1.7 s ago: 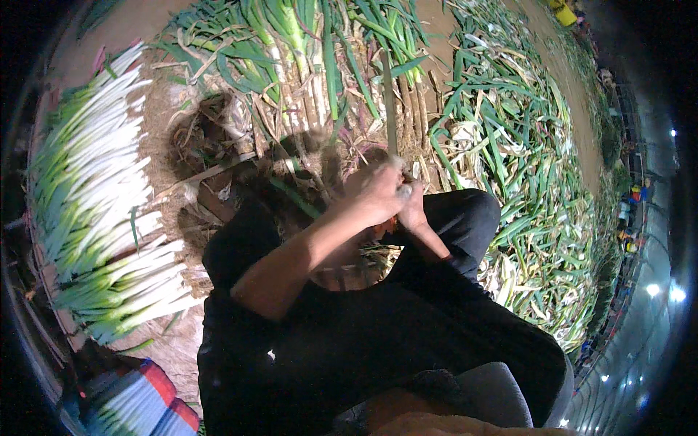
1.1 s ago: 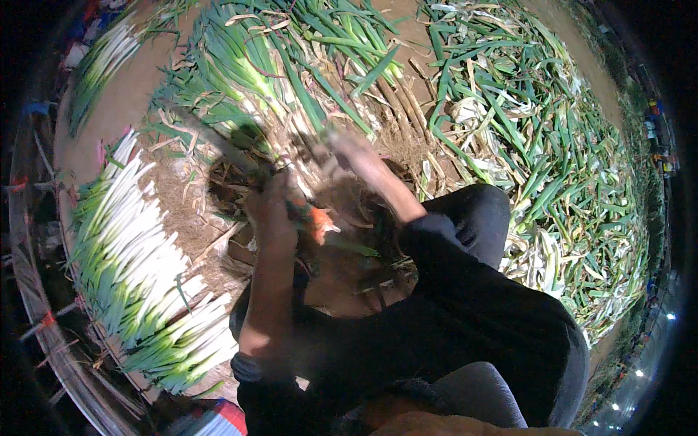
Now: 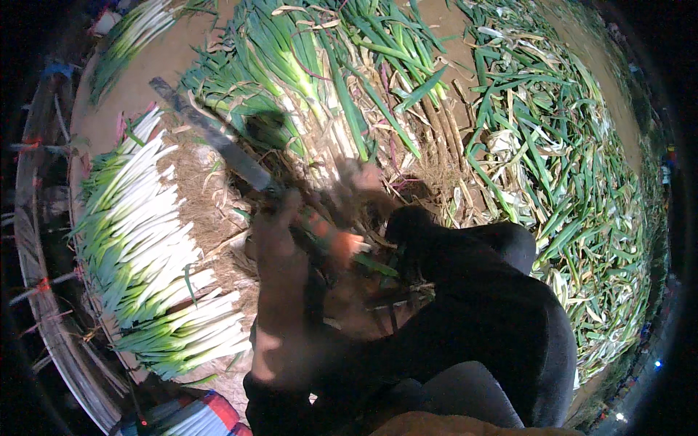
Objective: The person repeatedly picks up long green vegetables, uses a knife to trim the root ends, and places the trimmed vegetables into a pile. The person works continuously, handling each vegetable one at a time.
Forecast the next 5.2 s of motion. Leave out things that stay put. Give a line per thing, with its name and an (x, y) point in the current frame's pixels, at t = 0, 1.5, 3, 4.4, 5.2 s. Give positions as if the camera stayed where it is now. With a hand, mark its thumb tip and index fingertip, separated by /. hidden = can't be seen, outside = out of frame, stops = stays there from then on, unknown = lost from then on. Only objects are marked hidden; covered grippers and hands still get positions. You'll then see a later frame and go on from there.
long knife with orange handle: (253, 174) (386, 29) (322, 163) (257, 274) (257, 274)
left hand: (290, 194)/(296, 191) (341, 209)/(342, 203) (379, 277)/(377, 262) (398, 223)/(386, 200) (407, 235)/(401, 209)
right hand: (348, 166)/(352, 161) (389, 43)/(397, 47) (412, 307)/(422, 265) (449, 151)/(453, 151) (445, 156)/(446, 159)

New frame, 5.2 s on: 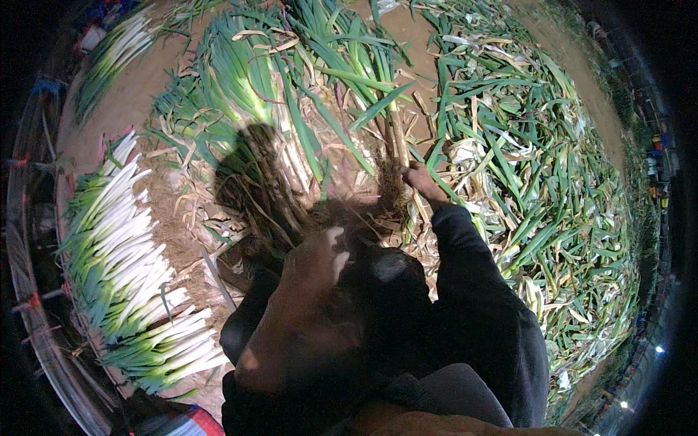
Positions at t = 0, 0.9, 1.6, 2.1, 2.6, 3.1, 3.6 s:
bunch of long green onions: (389, 107) (408, 183) (297, 169) (324, 163) (317, 179) (288, 188) (262, 182)
left hand: (342, 256)/(336, 230) (353, 155)/(379, 135) (263, 156)/(276, 132) (263, 155)/(280, 136) (291, 162)/(290, 139) (204, 170)/(210, 151) (173, 170)/(199, 142)
right hand: (400, 169)/(402, 172) (488, 317)/(499, 291) (317, 186)/(315, 151) (357, 144)/(359, 138) (334, 161)/(334, 159) (547, 193)/(537, 188) (533, 220)/(545, 204)

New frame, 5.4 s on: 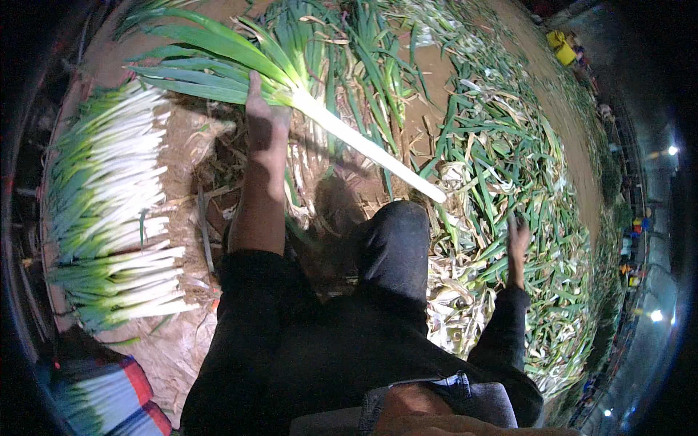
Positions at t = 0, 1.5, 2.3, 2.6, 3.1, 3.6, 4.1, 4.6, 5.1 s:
bunch of long green onions: (311, 108) (345, 101) (293, 120) (297, 122) (320, 108) (328, 104) (314, 108) (306, 107) (301, 97)
left hand: (252, 72)/(262, 64) (315, 73)/(318, 69) (199, 93)/(228, 82) (207, 85)/(236, 69) (252, 97)/(294, 52) (265, 73)/(298, 71) (236, 90)/(278, 80) (225, 87)/(260, 71) (239, 76)/(265, 60)
right hand: (511, 215)/(518, 213) (369, 109)/(372, 116) (515, 232)/(523, 221) (547, 301)/(550, 306) (384, 162)/(379, 143) (380, 133)/(383, 130) (461, 131)/(454, 130) (524, 234)/(544, 226) (447, 190)/(450, 179)

